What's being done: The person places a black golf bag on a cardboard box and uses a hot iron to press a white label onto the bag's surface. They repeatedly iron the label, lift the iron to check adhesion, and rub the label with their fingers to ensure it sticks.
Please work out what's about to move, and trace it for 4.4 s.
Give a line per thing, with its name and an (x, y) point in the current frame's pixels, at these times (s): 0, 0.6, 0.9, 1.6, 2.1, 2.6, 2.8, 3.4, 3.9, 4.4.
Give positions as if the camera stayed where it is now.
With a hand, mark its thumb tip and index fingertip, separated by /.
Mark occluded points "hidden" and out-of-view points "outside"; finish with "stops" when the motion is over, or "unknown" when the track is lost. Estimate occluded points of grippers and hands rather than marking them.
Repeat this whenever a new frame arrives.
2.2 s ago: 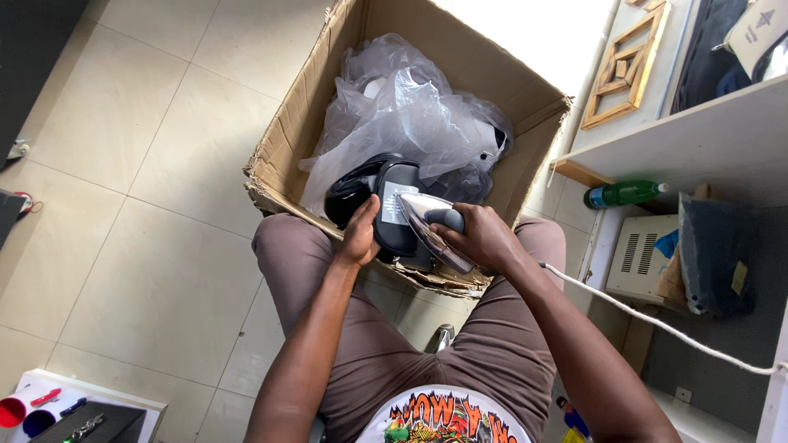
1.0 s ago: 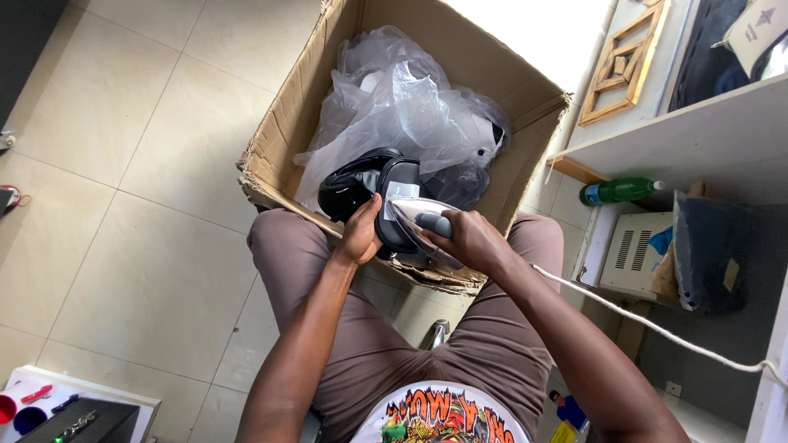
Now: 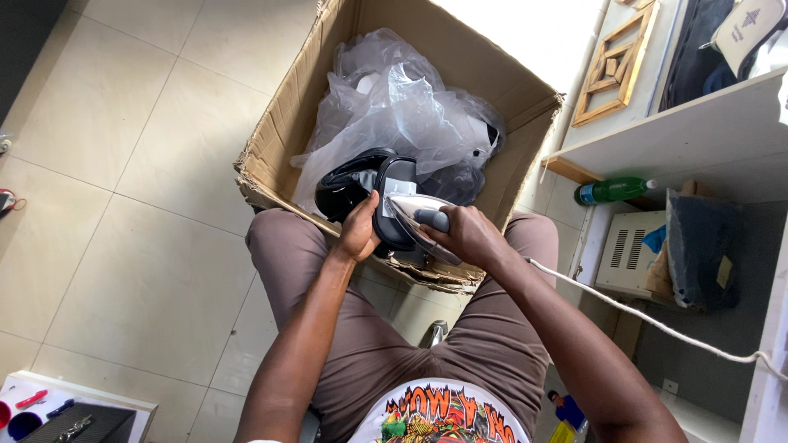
right hand: (422, 232)/(440, 228) (430, 233)/(449, 231) (430, 239)/(450, 233) (437, 238)/(454, 231) (433, 222)/(451, 221) (432, 218)/(448, 222) (432, 220)/(448, 222) (428, 237)/(448, 237) (425, 233)/(443, 230) (425, 231)/(442, 230)

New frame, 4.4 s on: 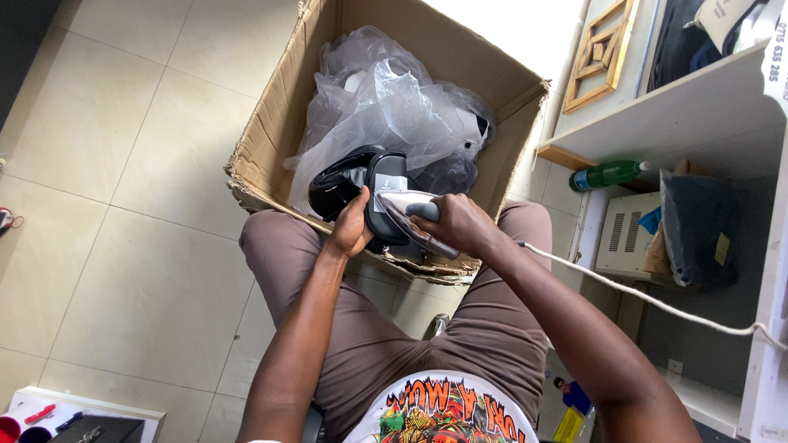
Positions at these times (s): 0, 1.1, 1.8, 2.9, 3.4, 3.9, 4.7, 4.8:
left hand: (365, 187)/(385, 182) (378, 218)/(368, 190) (372, 227)/(375, 192) (370, 223)/(373, 191) stops
right hand: (413, 223)/(431, 222) (427, 208)/(445, 204) (424, 217)/(440, 213) (426, 209)/(440, 213) (419, 223)/(432, 226) (419, 220)/(432, 225) (424, 211)/(437, 223) (427, 210)/(442, 219)

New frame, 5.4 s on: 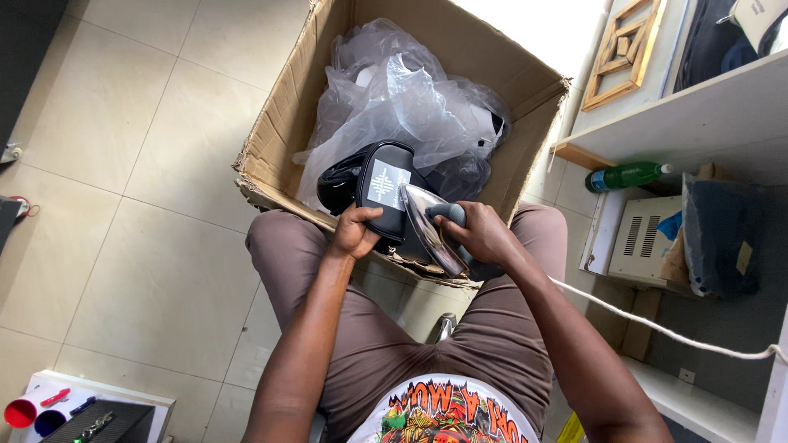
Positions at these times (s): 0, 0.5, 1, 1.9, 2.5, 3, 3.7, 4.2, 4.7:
clothes iron with grey handle: (442, 229) (445, 211) (447, 219) (442, 242) (441, 244) (441, 244) (431, 237) (432, 239) (437, 231)
left hand: (379, 209)/(383, 185) (374, 195)/(387, 182) (371, 196)/(385, 181) (373, 199)/(387, 183) (373, 200)/(387, 182) (375, 199)/(388, 180) (381, 202)/(390, 185) stops
right hand: (437, 225)/(452, 229) (442, 232)/(460, 221) (446, 226)/(459, 220) (444, 209)/(447, 220) (441, 217)/(440, 227) (442, 217)/(442, 227) (425, 224)/(439, 228) (427, 227)/(439, 231) (433, 221)/(447, 223)

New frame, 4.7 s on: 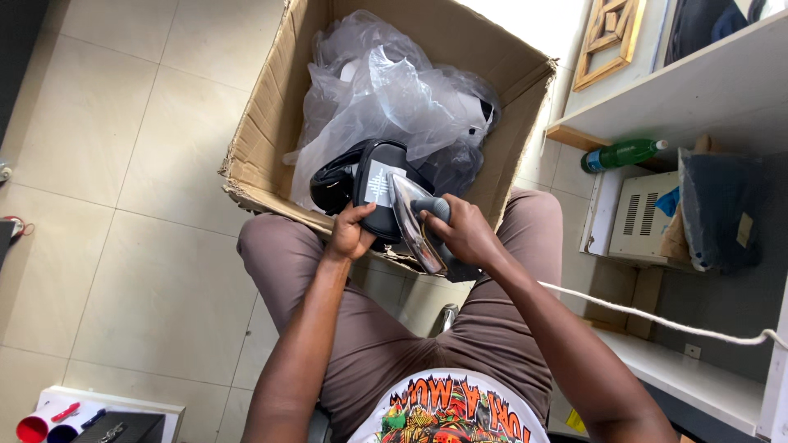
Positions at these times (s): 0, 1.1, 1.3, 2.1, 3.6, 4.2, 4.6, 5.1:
clothes iron with grey handle: (427, 226) (418, 227) (424, 223) (422, 221) (442, 190) (444, 191) (446, 193) (503, 216)
left hand: (373, 203)/(378, 185) (361, 187)/(394, 180) (361, 187)/(391, 177) (365, 188)/(397, 180) (376, 208)/(381, 198) (377, 209)/(383, 199) (377, 209)/(385, 198) (374, 204)/(376, 195)
right hand: (423, 217)/(437, 218) (413, 229)/(426, 223) (418, 222)/(432, 217) (418, 229)/(431, 218) (440, 218)/(448, 201) (441, 220)/(447, 202) (443, 224)/(446, 203) (503, 239)/(525, 228)

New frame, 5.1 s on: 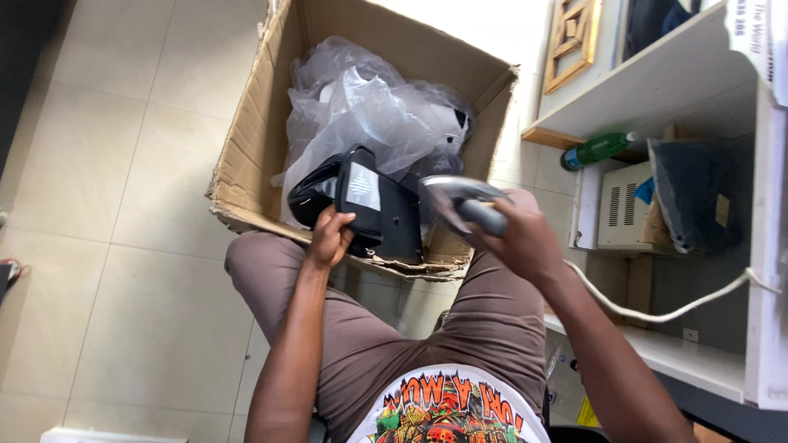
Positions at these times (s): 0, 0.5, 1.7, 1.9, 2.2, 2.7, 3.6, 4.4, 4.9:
clothes iron with grey handle: (470, 209) outside hidden hidden hidden hidden hidden hidden hidden
left hand: (354, 212)/(355, 203) (342, 199)/(329, 189) (333, 197)/(323, 183) (326, 193)/(321, 175) (332, 205)/(325, 183) (283, 164)/(320, 158) (337, 202)/(352, 194) (328, 184)/(349, 179) (325, 184)/(350, 179)
right hand: (473, 230)/(492, 219) outside unknown

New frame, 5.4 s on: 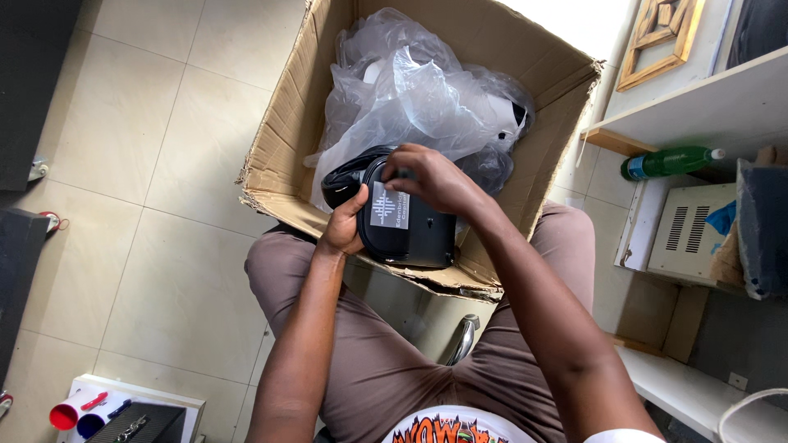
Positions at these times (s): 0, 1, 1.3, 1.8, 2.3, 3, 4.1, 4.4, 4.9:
right hand: (385, 187)/(390, 182) (391, 189)/(394, 193) (390, 193)/(394, 196) (394, 194)/(399, 197) (390, 204)/(393, 205) (389, 215)/(392, 217) (402, 199)/(405, 196) (396, 195)/(399, 194) (394, 200)/(389, 189)

